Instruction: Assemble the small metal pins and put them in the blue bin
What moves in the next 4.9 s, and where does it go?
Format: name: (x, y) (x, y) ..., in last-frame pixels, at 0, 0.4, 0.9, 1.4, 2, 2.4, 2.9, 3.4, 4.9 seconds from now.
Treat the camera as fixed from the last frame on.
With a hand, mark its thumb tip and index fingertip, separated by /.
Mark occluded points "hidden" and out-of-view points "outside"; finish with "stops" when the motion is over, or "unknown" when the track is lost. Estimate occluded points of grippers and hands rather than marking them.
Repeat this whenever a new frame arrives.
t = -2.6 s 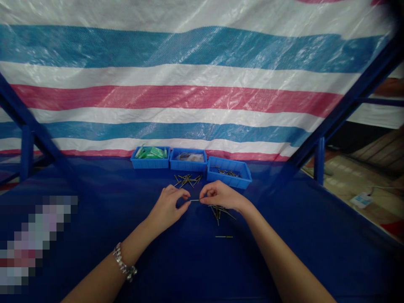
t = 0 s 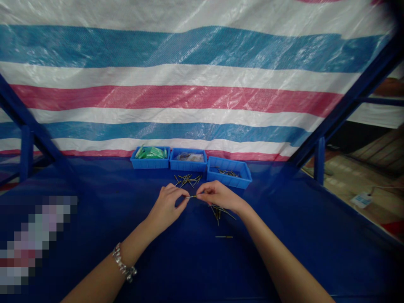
small metal pin: (194, 197) (195, 197) (198, 190) (241, 164) hidden hidden hidden hidden hidden
small metal pin: hidden hidden hidden hidden (216, 203) (215, 203) (193, 199) (191, 199) (188, 194)
right hand: (198, 198)/(197, 200) (197, 195)/(197, 202) (202, 186)/(202, 189) (238, 162)/(237, 162) (220, 187)/(217, 186) (222, 204)/(218, 205) (199, 203)/(197, 201) (195, 202)/(194, 200) (191, 195)/(191, 197)

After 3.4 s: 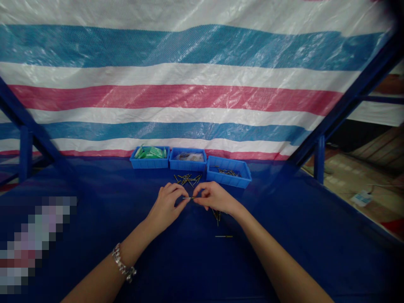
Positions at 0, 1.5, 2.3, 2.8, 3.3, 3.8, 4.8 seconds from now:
small metal pin: (191, 199) (188, 194) (188, 193) (188, 192) (208, 172) hidden hidden
left hand: (188, 199)/(188, 199) (185, 196)/(187, 194) (185, 194)/(186, 193) (185, 193)/(185, 194) (185, 196)/(185, 191) (184, 195)/(184, 189) (188, 202)/(190, 195)
right hand: (195, 202)/(194, 200) (190, 195)/(191, 196) (191, 194)/(191, 196) (191, 195)/(190, 194) (212, 172)/(211, 172) (233, 167)/(231, 161) (203, 203)/(202, 203)

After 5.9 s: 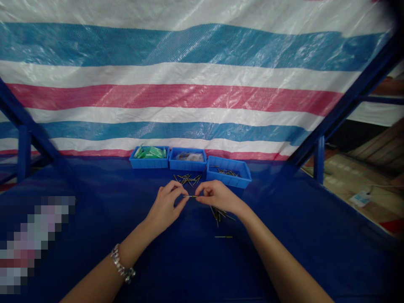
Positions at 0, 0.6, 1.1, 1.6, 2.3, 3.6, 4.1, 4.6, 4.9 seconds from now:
small metal pin: (193, 197) (193, 195) (192, 194) (191, 195) (191, 193) (205, 174) (221, 167) (233, 164) hidden
left hand: (187, 197)/(188, 197) (185, 197)/(187, 197) (185, 196)/(186, 196) (184, 196)/(185, 196) (185, 196)/(186, 196) (112, 177)/(89, 173) (115, 175)/(102, 170) (184, 193)/(191, 187) (181, 189)/(179, 173)
right hand: (197, 200)/(196, 199) (198, 197)/(196, 195) (196, 197)/(195, 195) (195, 198)/(194, 197) (195, 199)/(194, 197) (210, 175)/(209, 177) (224, 167)/(223, 168) (233, 164)/(232, 164) (229, 166)/(227, 162)

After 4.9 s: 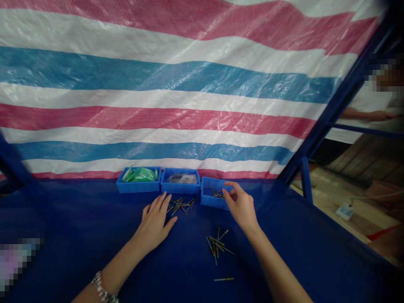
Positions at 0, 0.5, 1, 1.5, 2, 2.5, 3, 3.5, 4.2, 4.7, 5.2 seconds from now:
pile of metal pins: (181, 205) (186, 213) (188, 229) hidden hidden hidden hidden hidden hidden hidden hidden
pile of metal pins: (218, 244) (218, 244) (204, 241) (185, 229) (187, 235) (187, 235) (192, 237) (182, 239) stops
left hand: (175, 217)/(173, 198) (188, 236)/(190, 218) (185, 229)/(184, 211) (179, 228)/(186, 215) (180, 231)/(186, 222) outside/(202, 293) (184, 245)/(187, 236) (175, 227)/(178, 227) (173, 224)/(177, 224) (177, 236)/(182, 232) (178, 229)/(180, 229)
right hand: (225, 191)/(224, 185) (188, 214)/(182, 203) (202, 226)/(193, 220) (186, 228)/(179, 216) (192, 220)/(188, 208) (197, 214)/(189, 213) (198, 218)/(191, 212) (190, 228)/(182, 227) (182, 241)/(179, 240) (185, 233)/(183, 234) (186, 233)/(183, 229)

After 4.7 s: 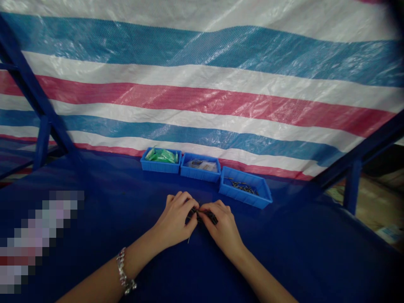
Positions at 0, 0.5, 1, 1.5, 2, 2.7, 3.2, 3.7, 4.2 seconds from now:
left hand: (194, 216)/(199, 212) (195, 209)/(197, 210) stops

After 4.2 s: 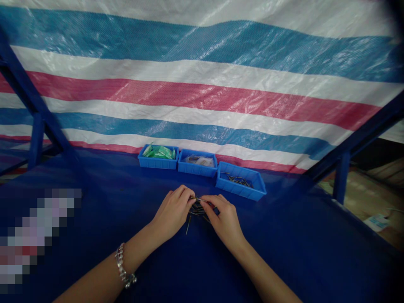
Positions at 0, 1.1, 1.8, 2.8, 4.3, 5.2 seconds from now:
small metal pin: (198, 199) (198, 199) (198, 199) (221, 185) hidden hidden
small metal pin: hidden hidden hidden hidden (203, 215) (206, 205)
left hand: (193, 200)/(194, 200) (194, 200)/(195, 201) (194, 202)/(198, 200) (196, 204)/(198, 193) (192, 204)/(198, 201) (208, 210)/(211, 216)
right hand: (203, 202)/(198, 203) (204, 203)/(200, 204) (205, 203)/(201, 205) (221, 189)/(218, 191) (207, 219)/(207, 220) (206, 201)/(205, 204)

